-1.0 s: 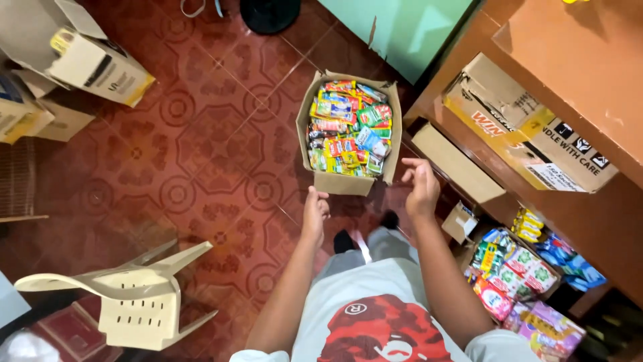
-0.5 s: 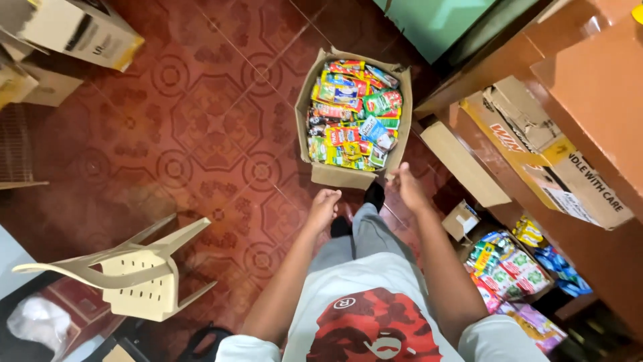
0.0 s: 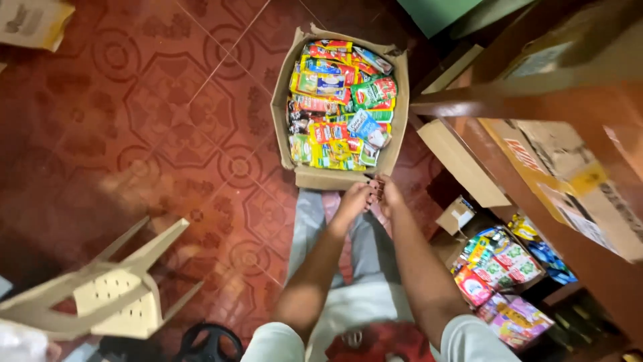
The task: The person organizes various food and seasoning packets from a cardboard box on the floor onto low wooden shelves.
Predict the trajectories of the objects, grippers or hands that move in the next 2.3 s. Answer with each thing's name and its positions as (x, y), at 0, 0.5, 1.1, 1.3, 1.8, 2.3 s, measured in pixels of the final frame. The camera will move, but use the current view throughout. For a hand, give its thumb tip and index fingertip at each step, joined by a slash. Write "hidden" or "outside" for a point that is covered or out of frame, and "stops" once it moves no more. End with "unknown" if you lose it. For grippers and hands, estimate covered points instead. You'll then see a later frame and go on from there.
red and yellow Datu Puti packet: (345, 150) (360, 151) (367, 161) (357, 156) (395, 147) (571, 211)
left hand: (370, 188)/(373, 192) (365, 158)/(366, 157) (346, 163)/(349, 170) (331, 140)/(345, 143) (406, 118)/(417, 123) outside
right hand: (381, 176)/(375, 179) (369, 145)/(367, 148) (373, 162)/(372, 161) (377, 161)/(374, 156) (432, 182)/(424, 160) (577, 257)/(609, 241)

